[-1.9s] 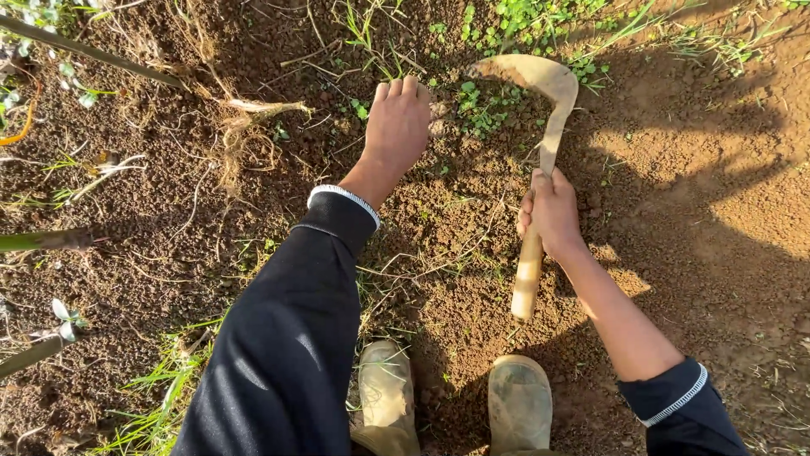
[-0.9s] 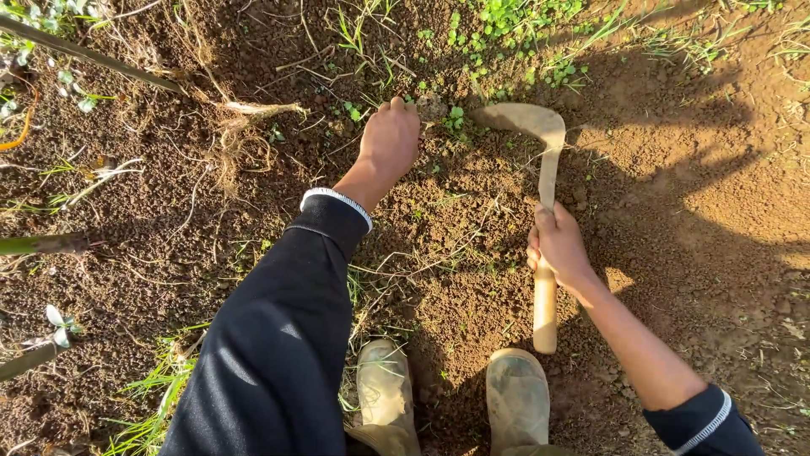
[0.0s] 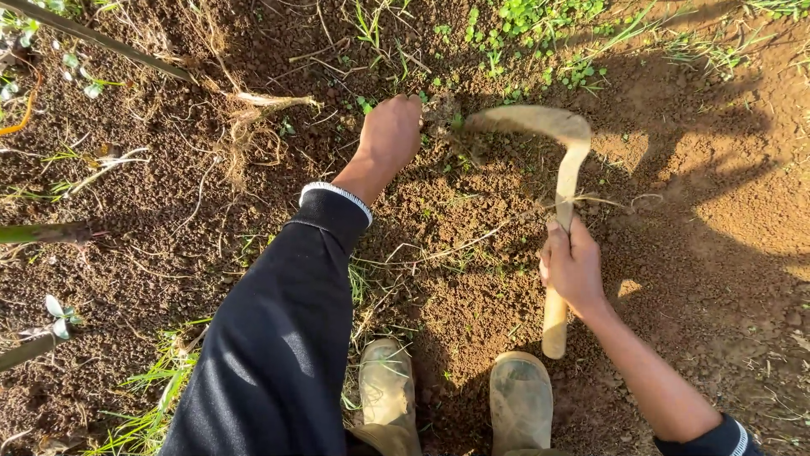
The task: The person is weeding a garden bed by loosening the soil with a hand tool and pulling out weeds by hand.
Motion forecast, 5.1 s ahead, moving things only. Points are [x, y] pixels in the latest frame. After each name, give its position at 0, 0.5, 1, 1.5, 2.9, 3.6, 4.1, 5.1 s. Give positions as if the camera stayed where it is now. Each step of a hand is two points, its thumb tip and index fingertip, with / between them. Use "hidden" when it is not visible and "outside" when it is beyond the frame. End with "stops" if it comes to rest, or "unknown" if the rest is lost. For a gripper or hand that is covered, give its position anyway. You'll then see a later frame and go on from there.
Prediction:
sickle with wooden handle: [564, 203] [535, 190] [552, 214] [524, 187] [524, 202] [521, 162] [562, 176] [566, 243]
dry brown leaf: [439, 111] [439, 111] [439, 111] [434, 131] [430, 189] stops
long thin dry root: [494, 232] [481, 213] [488, 204] [470, 231] stops
left hand: [403, 128]/[408, 119] [408, 132]/[413, 124] [403, 132]/[410, 120] [400, 141]/[406, 134] [383, 142]/[380, 157] [393, 189]/[389, 192] [406, 184]/[402, 158] [494, 152]/[458, 145]
right hand: [554, 223]/[542, 222] [521, 209]/[510, 208] [544, 241]/[532, 243] [522, 202]/[511, 205] [526, 219]/[520, 215] [511, 184]/[506, 180] [547, 199]/[544, 193] [567, 270]/[557, 273]

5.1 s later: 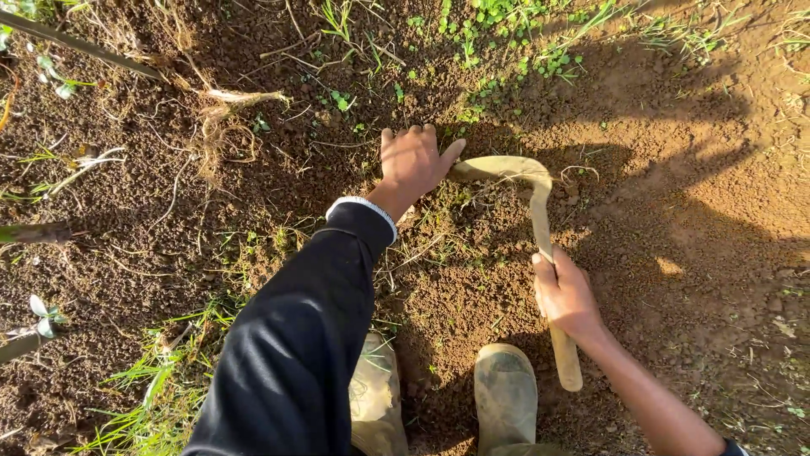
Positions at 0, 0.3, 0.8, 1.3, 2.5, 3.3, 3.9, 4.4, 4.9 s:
sickle with wooden handle: [542, 234] [587, 213] [583, 178] [563, 179] [581, 201] [594, 205] [590, 209] [538, 221] [469, 226]
long thin dry root: [440, 238] [440, 238] [440, 238] [440, 238] [440, 238] [376, 175] [406, 135] [384, 265] [384, 265]
left hand: [466, 144]/[433, 138] [453, 149]/[444, 136] [456, 137]/[440, 146] [453, 139]/[443, 152] [462, 250]/[471, 203] [399, 229]/[399, 187] [428, 164]/[420, 145] [406, 166]/[391, 169] [357, 207]/[354, 182]
right hand: [542, 261]/[533, 265] [576, 237]/[564, 239] [567, 197]/[557, 202] [545, 209]/[535, 211] [568, 229]/[556, 232] [577, 229]/[575, 238] [574, 231]/[564, 238] [534, 238]/[524, 241] [475, 247]/[468, 241]

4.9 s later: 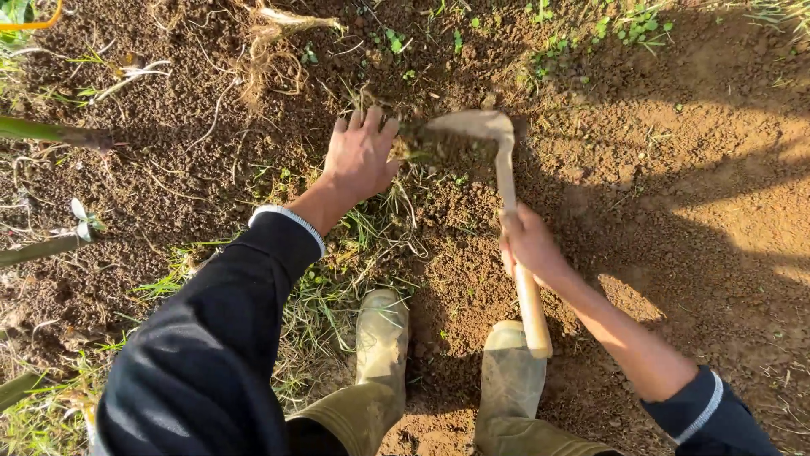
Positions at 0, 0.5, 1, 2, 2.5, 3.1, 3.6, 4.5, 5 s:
sickle with wooden handle: [508, 196] [586, 197] [553, 158] [524, 206] [586, 191] [533, 242] [623, 204] [672, 221] [610, 239]
long thin dry root: [408, 203] [408, 203] [408, 203] [408, 203] [408, 203] [408, 203] [408, 203] [376, 122] [372, 133]
left hand: [394, 157]/[395, 131] [446, 145]/[434, 115] [396, 150]/[407, 137] [425, 140]/[421, 154] [415, 163]/[412, 178] [429, 185]/[419, 200] [336, 172]/[315, 166] [417, 203]/[421, 203] [461, 218]/[460, 192]
right hand: [510, 219]/[503, 212] [572, 221]/[557, 225] [542, 185]/[536, 184] [525, 218]/[516, 227] [565, 223]/[554, 224] [539, 260]/[528, 263] [602, 230]/[592, 229] [643, 246]/[633, 241] [611, 265]/[596, 258]

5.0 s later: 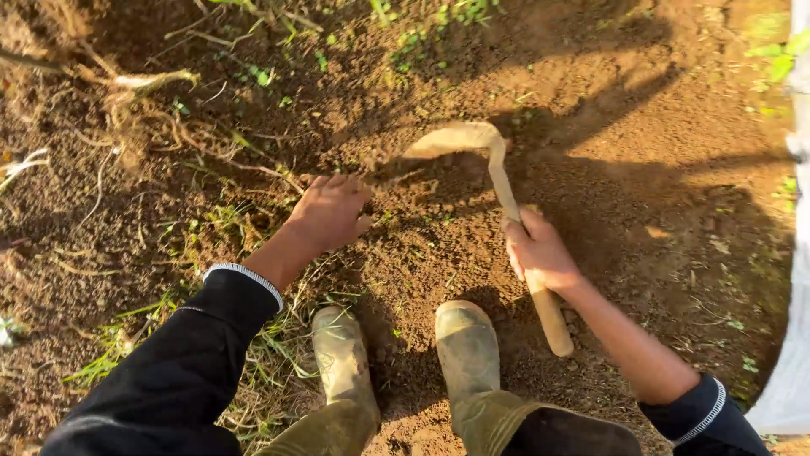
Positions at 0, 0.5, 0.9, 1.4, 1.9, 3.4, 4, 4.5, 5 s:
sickle with wooden handle: [506, 203] [804, 158] outside outside outside [627, 79] [632, 73] [616, 82] [603, 80]
left hand: [371, 220]/[366, 197] [505, 115]/[498, 90] [781, 92]/[741, 53] [780, 57]/[758, 64] outside outside outside [538, 9]/[547, 2] [540, 16]/[544, 5]
right hand: [512, 226]/[501, 223] [772, 178]/[754, 179] outside outside outside [602, 99]/[584, 98] [608, 91]/[588, 92] [595, 96]/[576, 96] [580, 91]/[566, 92]

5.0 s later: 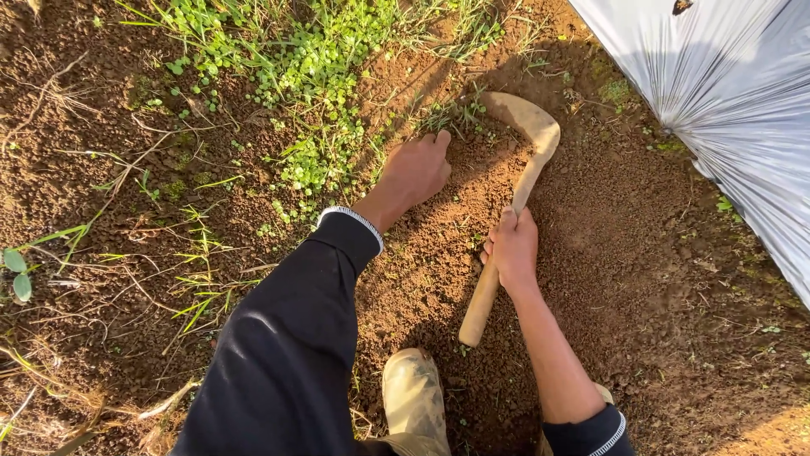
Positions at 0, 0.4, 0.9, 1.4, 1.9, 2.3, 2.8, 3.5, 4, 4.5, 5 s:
sickle with wooden handle: [521, 193] [516, 202] [567, 192] [562, 183] [532, 203] [521, 186] [550, 186] [529, 217] [528, 192] [516, 162] [508, 174]
left hand: [443, 166]/[440, 154] [453, 164]/[443, 147] [454, 146]/[454, 117] [424, 151]/[430, 139] [469, 121]/[455, 121] [448, 134]/[449, 131] [433, 139]/[443, 123] [440, 136]/[441, 126] [423, 146]/[420, 146] [417, 152]/[413, 152] [420, 152]/[415, 155]
right hand: [509, 212]/[498, 210] [504, 222]/[500, 216] [547, 213]/[536, 201] [537, 203]/[524, 194] [521, 223]/[515, 213] [511, 206]/[502, 199] [533, 207]/[523, 200] [517, 237]/[509, 231] [518, 208]/[504, 207] [513, 181]/[509, 176] [509, 194]/[502, 190]

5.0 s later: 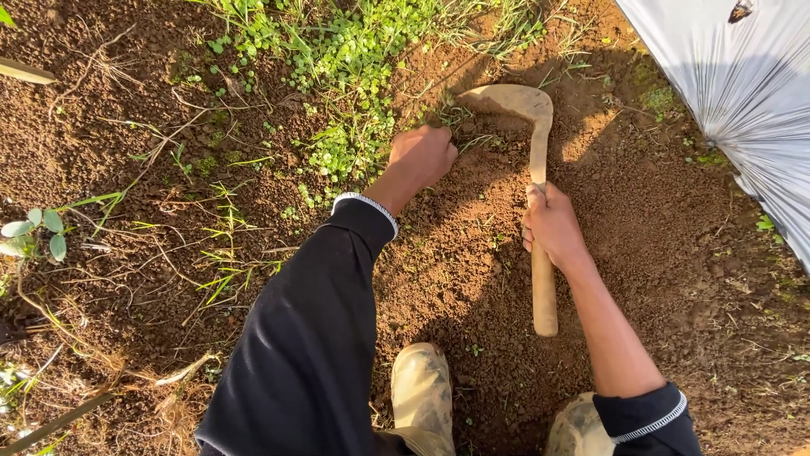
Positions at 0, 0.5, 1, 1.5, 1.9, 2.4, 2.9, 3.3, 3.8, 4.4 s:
sickle with wooden handle: [538, 175] [528, 176] [520, 187] [576, 151] [570, 147] [548, 159] [535, 179] [536, 174] [553, 185] [545, 212]
left hand: [449, 147]/[443, 150] [446, 149]/[443, 149] [450, 129]/[447, 107] [447, 119]/[425, 128] [426, 133]/[418, 138] [426, 134]/[420, 137] [428, 137]/[420, 136] [432, 138]/[423, 136] [430, 139]/[424, 136] [462, 137]/[463, 112]
right hand: [538, 195]/[530, 191] [529, 193]/[523, 189] [518, 212]/[517, 206] [555, 174]/[548, 162] [552, 170]/[544, 161] [536, 186]/[525, 182] [533, 194]/[529, 189] [535, 193]/[529, 188] [550, 204]/[541, 201] [543, 227]/[537, 224]

